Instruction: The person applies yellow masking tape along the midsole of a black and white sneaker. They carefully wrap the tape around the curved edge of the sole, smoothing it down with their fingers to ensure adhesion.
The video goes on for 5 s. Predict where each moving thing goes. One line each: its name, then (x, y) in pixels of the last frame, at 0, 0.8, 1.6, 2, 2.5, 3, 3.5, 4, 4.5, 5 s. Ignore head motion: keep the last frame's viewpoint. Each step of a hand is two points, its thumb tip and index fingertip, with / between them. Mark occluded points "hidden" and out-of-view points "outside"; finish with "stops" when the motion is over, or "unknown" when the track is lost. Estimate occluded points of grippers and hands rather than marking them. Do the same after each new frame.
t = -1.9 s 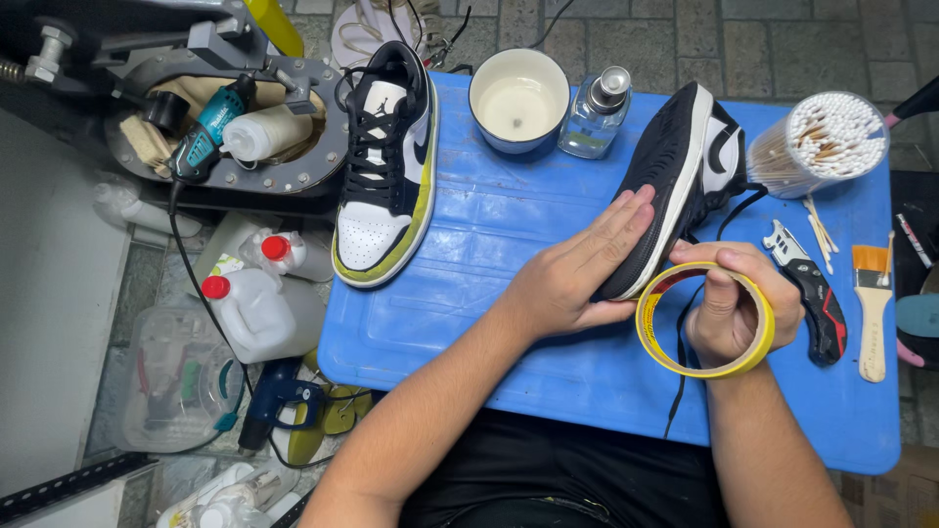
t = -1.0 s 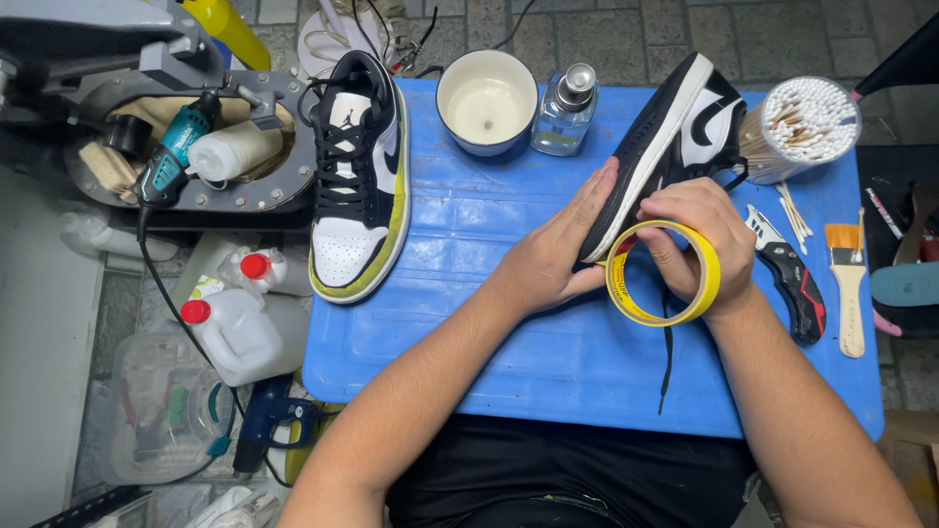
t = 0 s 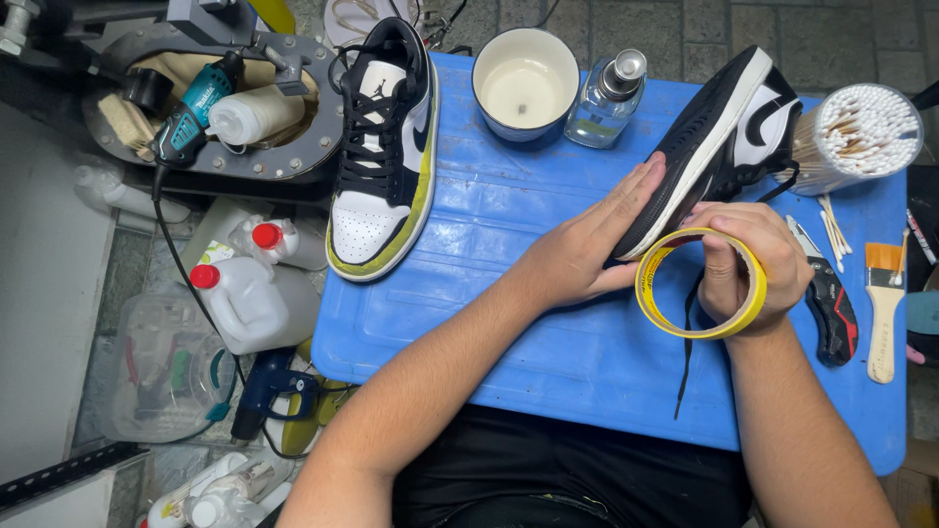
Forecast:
yellow masking tape roll: (700, 283) (713, 273) (722, 267) (726, 266) (732, 269) (729, 267) (727, 264) (712, 263) (708, 281) (717, 262)
left hand: (653, 268)/(657, 164) (651, 271)/(661, 166) (638, 266)/(688, 208) (626, 266)/(687, 211) (630, 266)/(688, 210) (638, 269)/(688, 210) (639, 265)/(662, 171) (661, 272)/(654, 167) (643, 273)/(649, 171) (649, 272)/(654, 172)
right hand: (704, 229)/(723, 218) (716, 215)/(731, 205) (735, 211)/(747, 201) (741, 212)/(750, 202) (747, 213)/(756, 204) (746, 211)/(761, 204) (745, 207)/(757, 200) (726, 208)/(740, 200) (726, 230)/(744, 223) (738, 208)/(754, 200)

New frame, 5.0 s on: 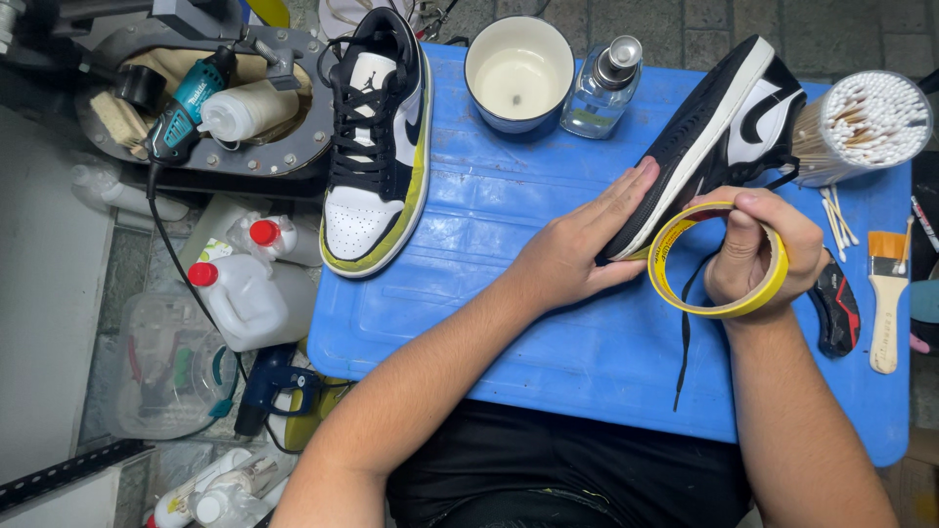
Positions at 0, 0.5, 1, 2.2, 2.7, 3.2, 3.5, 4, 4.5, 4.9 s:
black and white sneaker: (710, 147) (711, 147) (711, 148) (718, 153) (713, 164) (709, 165) (705, 173) (686, 186) stops
yellow masking tape roll: (717, 260) (719, 254) (716, 254) (699, 255) (692, 266) (702, 253) (703, 256) (686, 268) (686, 274) (692, 314)
left hand: (647, 269)/(651, 167) (646, 270)/(654, 168) (645, 276)/(650, 179) (637, 276)/(648, 182) (627, 287)/(644, 198) (630, 289)/(644, 201) (626, 295)/(646, 207) (612, 305)/(608, 210) (619, 306)/(607, 212) (617, 313)/(609, 211)
right hand: (739, 203)/(756, 195) (736, 200)/(759, 189) (734, 199)/(751, 195) (689, 202)/(701, 191) (686, 210)/(703, 206) (708, 197)/(719, 187) (708, 201)/(723, 190) (677, 210)/(684, 199) (687, 215)/(700, 203) (693, 256)/(710, 241)

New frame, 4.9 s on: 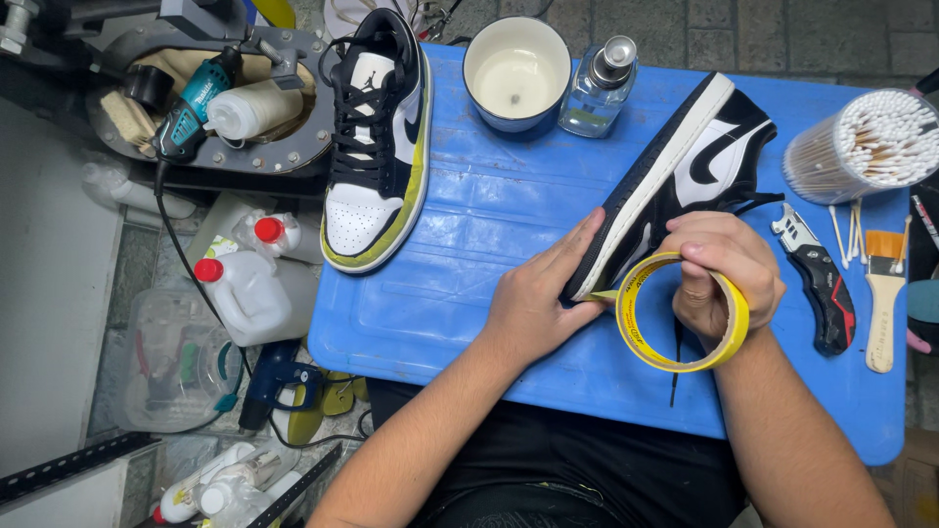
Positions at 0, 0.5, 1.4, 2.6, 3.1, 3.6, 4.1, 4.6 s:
black and white sneaker: (672, 185) (673, 185) (672, 184) (672, 184) (676, 187) (676, 189) (689, 188) (642, 190)
yellow masking tape roll: (681, 311) (677, 275) (677, 270) (679, 269) (679, 265) (699, 245) (713, 228) (653, 245)
left hand: (609, 311)/(600, 208) (618, 306)/(601, 209) (600, 298)/(597, 217) (612, 291)/(599, 218) (611, 290)/(602, 213) (613, 292)/(603, 219) (639, 307)/(598, 214) (556, 282)/(561, 197)
right hand: (682, 253)/(698, 238) (687, 217)/(701, 208) (689, 214)/(705, 207) (689, 212)/(706, 204) (657, 215)/(680, 197) (689, 194)/(709, 178) (713, 184)/(727, 177) (658, 207)/(675, 192)

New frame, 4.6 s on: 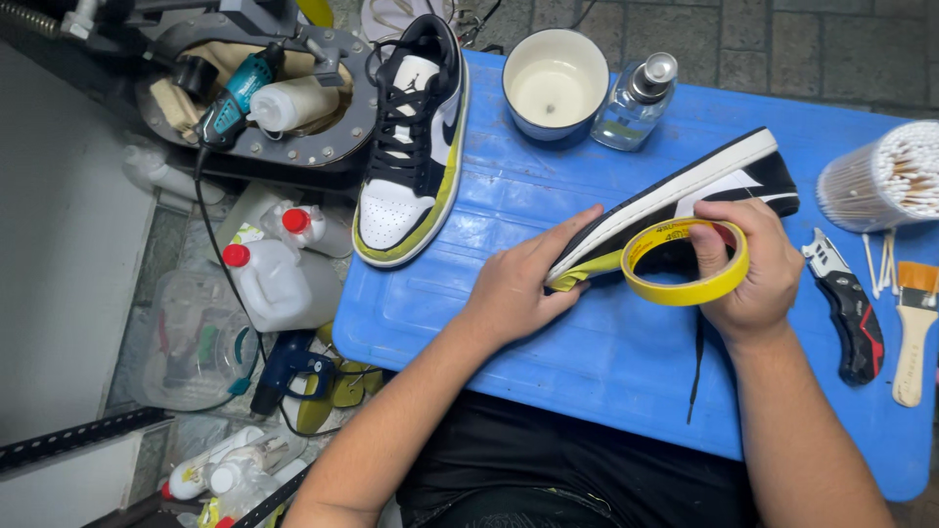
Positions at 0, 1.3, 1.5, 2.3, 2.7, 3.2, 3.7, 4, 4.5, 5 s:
black and white sneaker: (681, 205) (662, 204) (662, 202) (667, 204) (668, 205) stops
left hand: (585, 290)/(599, 206) (593, 280)/(590, 213) (594, 281)/(591, 214) (597, 286)/(597, 218) (601, 276)/(598, 219) (595, 269)/(598, 217) (593, 267)/(598, 220) (597, 270)/(599, 221) stops
right hand: (694, 224)/(712, 211) (700, 200)/(690, 197) (706, 204)/(697, 202) (711, 207)/(703, 205) (711, 208)/(703, 207) (708, 216)/(705, 210) (701, 224)/(701, 215) stops

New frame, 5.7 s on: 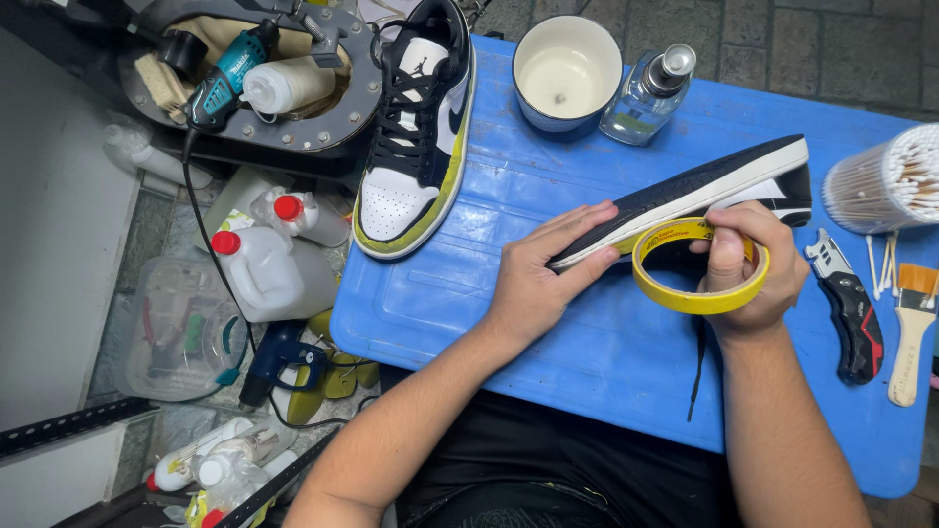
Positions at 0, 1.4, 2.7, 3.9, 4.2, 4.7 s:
black and white sneaker: (687, 205) (669, 214) (665, 213) (673, 216) stops
yellow masking tape roll: (700, 264) (736, 237) (727, 233) (723, 241) stops
left hand: (613, 257)/(611, 211) (590, 247)/(587, 202) (589, 241)/(582, 207) (589, 252)/(592, 212) stops
right hand: (722, 225)/(723, 215) (762, 205)/(758, 215) (770, 204)/(765, 209) (736, 221)/(748, 202) (732, 215)/(750, 203) (729, 212)/(749, 202)

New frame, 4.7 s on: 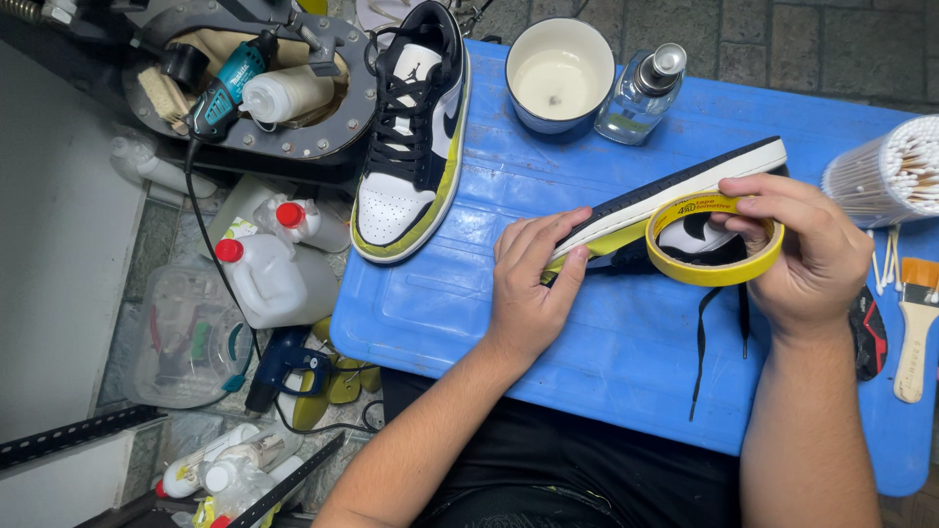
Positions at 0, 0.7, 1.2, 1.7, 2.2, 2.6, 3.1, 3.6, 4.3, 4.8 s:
yellow masking tape roll: (714, 238) (709, 246) (707, 250) (704, 252) (702, 254) (703, 253) (691, 246) (671, 255) (699, 256) (694, 256)
left hand: (584, 251)/(588, 215) (592, 253)/(587, 216) (595, 252)/(587, 219) (594, 252)/(587, 219) (604, 248)/(588, 222) (606, 244)/(594, 215) (591, 219)/(592, 188) (573, 219)/(578, 190) (582, 220)/(586, 193) (586, 222)/(586, 192)
right hand: (724, 207)/(743, 197) (719, 216)/(743, 208) (722, 224)/(741, 216) (724, 225)/(738, 216) (725, 227)/(736, 218) (728, 227)/(739, 215) (720, 238)/(726, 221) (691, 272)/(701, 255) (709, 300)/(734, 258) (691, 295)/(725, 256)

